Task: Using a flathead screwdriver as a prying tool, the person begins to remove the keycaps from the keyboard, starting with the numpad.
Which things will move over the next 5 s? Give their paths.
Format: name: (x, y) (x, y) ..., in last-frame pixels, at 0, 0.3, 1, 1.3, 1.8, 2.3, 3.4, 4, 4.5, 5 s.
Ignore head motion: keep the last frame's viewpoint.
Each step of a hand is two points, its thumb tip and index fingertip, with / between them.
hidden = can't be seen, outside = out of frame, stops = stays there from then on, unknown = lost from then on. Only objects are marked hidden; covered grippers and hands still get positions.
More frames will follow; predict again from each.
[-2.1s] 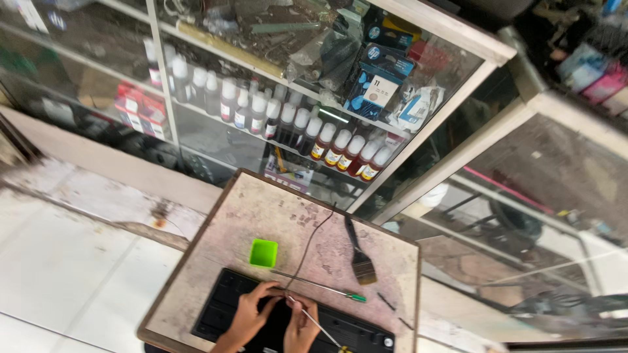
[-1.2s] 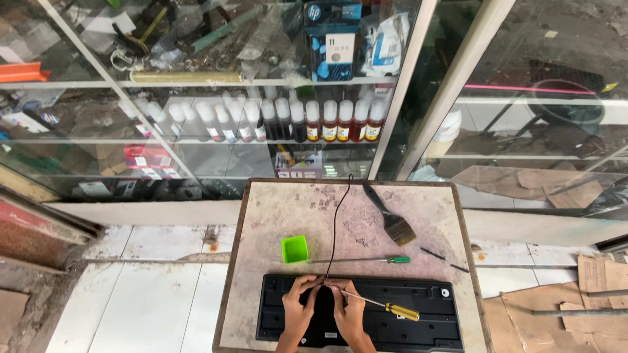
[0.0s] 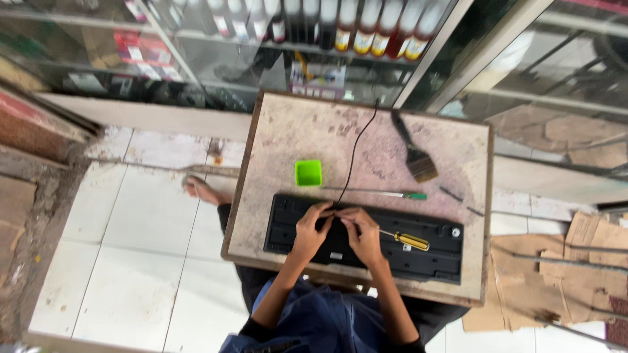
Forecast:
yellow-handled screwdriver: (394, 235) (390, 238) (390, 231) (390, 216) (367, 212) (361, 211) hidden (317, 196) (329, 203) (330, 194)
left hand: (330, 219)/(332, 207) (333, 218)/(331, 203) (330, 216)/(330, 205) (306, 207)/(306, 201) (307, 207)/(309, 202) (310, 206)/(311, 201) (338, 218)/(346, 202) (325, 210)/(331, 207) (336, 215)/(339, 216) (331, 209)/(338, 207)
right hand: (341, 220)/(340, 221) (342, 221)/(341, 220) (346, 215)/(344, 215) (346, 212)/(342, 213) (336, 214)/(334, 216) (332, 214)/(333, 217) (325, 212)/(320, 210) (327, 208)/(307, 191) (312, 228)/(329, 201) (327, 205)/(332, 195)

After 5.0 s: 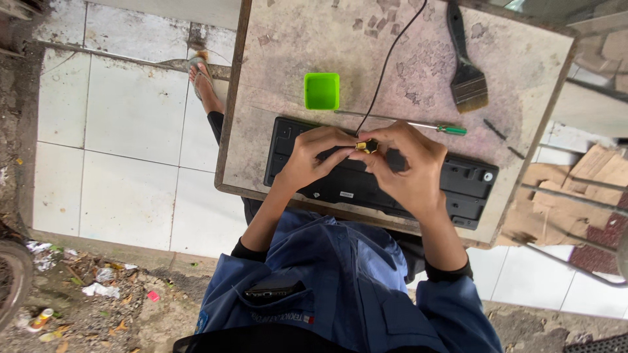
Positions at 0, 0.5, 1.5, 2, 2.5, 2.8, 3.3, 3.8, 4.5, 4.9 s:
black wired keyboard: (379, 174) (379, 174) (379, 174) (379, 174) (379, 174) (379, 174) (379, 174) (379, 174) (379, 174) (365, 189)
yellow-handled screwdriver: (367, 147) (486, 106) (432, 114) (532, 90) (526, 95) stops
green-handled screwdriver: (417, 125) (417, 125) (417, 125) (527, 97) (527, 101) (527, 101) (527, 101) (517, 96) (508, 94) (508, 94)
small green square plastic cup: (322, 91) (322, 91) (322, 91) (322, 91) (322, 91) (373, 55) (501, 51) stops
left hand: (354, 151)/(363, 149) (306, 136)/(292, 107) (353, 213)/(363, 150) (356, 186)/(351, 145) (356, 197)/(349, 147) (356, 199)/(354, 145) (357, 197)/(353, 144) (358, 196)/(353, 146) (368, 227)/(403, 169) (392, 252)/(458, 204)
right hand: (354, 153)/(363, 141) (527, 115)/(527, 110) (452, 133)/(441, 127) (519, 109)/(531, 92) (330, 127)/(336, 76) (356, 81)/(379, 64) (529, 85)/(552, 80) (527, 90)/(533, 87) (469, 198)/(500, 194) (487, 213)/(492, 206)

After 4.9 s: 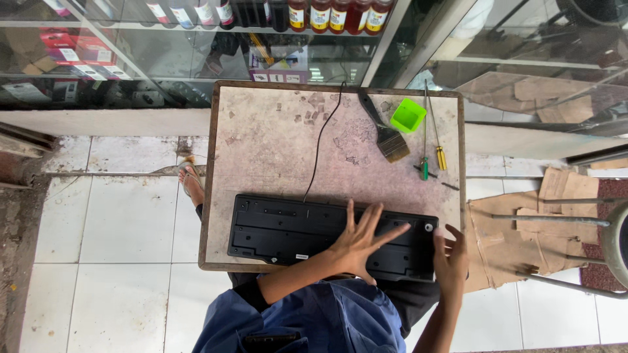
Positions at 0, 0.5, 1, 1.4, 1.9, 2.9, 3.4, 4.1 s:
black wired keyboard: (334, 237) (342, 229) (230, 216) (310, 207) (315, 210) stops
left hand: (373, 292)/(406, 231) (341, 300)/(287, 157) (82, 290)/(85, 252) (220, 205)/(214, 203) (230, 225)/(214, 212) (364, 237)/(351, 198) (282, 210)/(268, 186) (277, 213)/(256, 189)
right hand: (440, 236)/(446, 230) (393, 217)/(371, 208) (360, 224)/(354, 211) (416, 225)/(416, 219) (401, 236)/(416, 226) (371, 239)/(367, 195) (303, 228)/(298, 202) (292, 223)/(290, 195)

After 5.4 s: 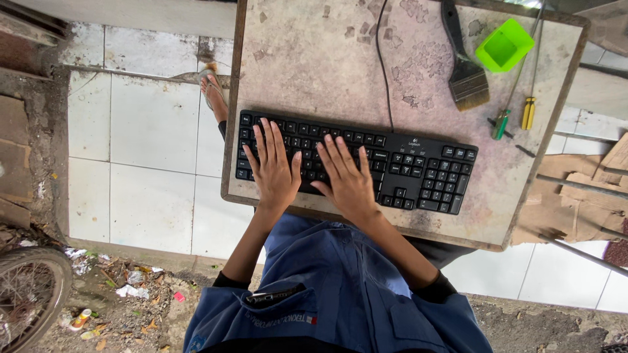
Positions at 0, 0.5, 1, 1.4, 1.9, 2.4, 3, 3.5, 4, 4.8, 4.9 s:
black wired keyboard: (354, 163) (354, 163) (355, 162) (372, 169) (384, 159) (385, 153) (379, 157) (379, 161) (356, 154) (369, 163) (370, 163)
left hand: (300, 155)/(276, 128) (300, 156)/(275, 129) (313, 199)/(311, 176) (319, 193)/(315, 171) (333, 164)/(324, 145) (336, 160)/(324, 140) (242, 147)/(247, 126) (237, 148)/(261, 121) (235, 151)/(227, 119) (251, 172)/(255, 155) (244, 174)/(251, 143)
right hand: (310, 188)/(319, 150) (357, 202)/(372, 164) (372, 203)/(380, 178) (395, 199)/(404, 181) (407, 177)/(418, 157) (381, 168)/(384, 149) (377, 170)/(384, 153) (503, 205)/(536, 169) (481, 173)/(495, 160) (504, 203)/(518, 181) (506, 205)/(528, 183)

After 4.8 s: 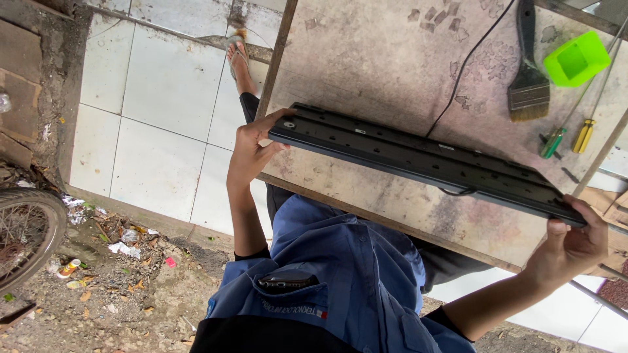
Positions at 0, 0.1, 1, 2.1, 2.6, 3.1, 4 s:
left hand: (293, 147)/(296, 130) (288, 148)/(295, 117) (250, 126)/(288, 125) (246, 131)/(276, 132) (244, 127)/(273, 128) (244, 132)/(274, 131) (242, 134)/(273, 129)
right hand: (557, 225)/(571, 204) (555, 226)/(580, 208) (564, 226)/(567, 215) (471, 197)/(471, 184) (457, 200)/(449, 197) (461, 206)/(459, 209) (460, 211)/(464, 190)

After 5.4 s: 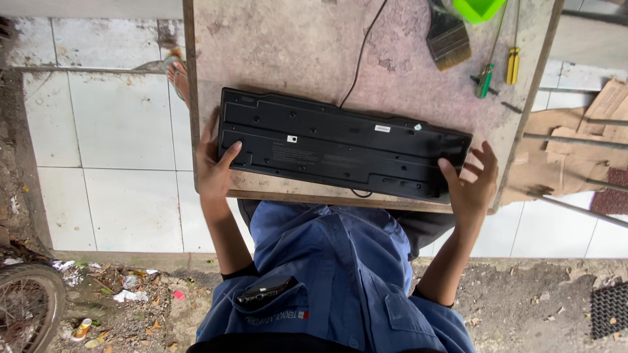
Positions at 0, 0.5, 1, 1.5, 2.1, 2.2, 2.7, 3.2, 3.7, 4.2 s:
black wired keyboard: (342, 146) (346, 153) (348, 153) (359, 160) (356, 146) (354, 141) stops
green-handled screwdriver: (494, 47) (494, 47) (494, 47) (494, 47) (494, 47) (494, 47) (494, 47) (492, 50) (553, 133) (554, 248)
left hand: (239, 144)/(215, 112) (252, 136)/(229, 126) (252, 136)/(221, 124) (162, 163)/(194, 165) (249, 126)/(228, 95) (252, 119)/(229, 89) (254, 117)/(232, 89) (253, 118)/(231, 93) (252, 119)/(230, 94) (397, 209)/(411, 134)
right hand: (439, 165)/(487, 149) (442, 158)/(468, 158) (437, 157)/(466, 155) (567, 219)/(553, 194) (477, 175)/(489, 155) (468, 168)/(481, 148) (454, 136)/(457, 122) (469, 84)/(493, 66) (563, 141)/(593, 146) (590, 297)/(609, 284)

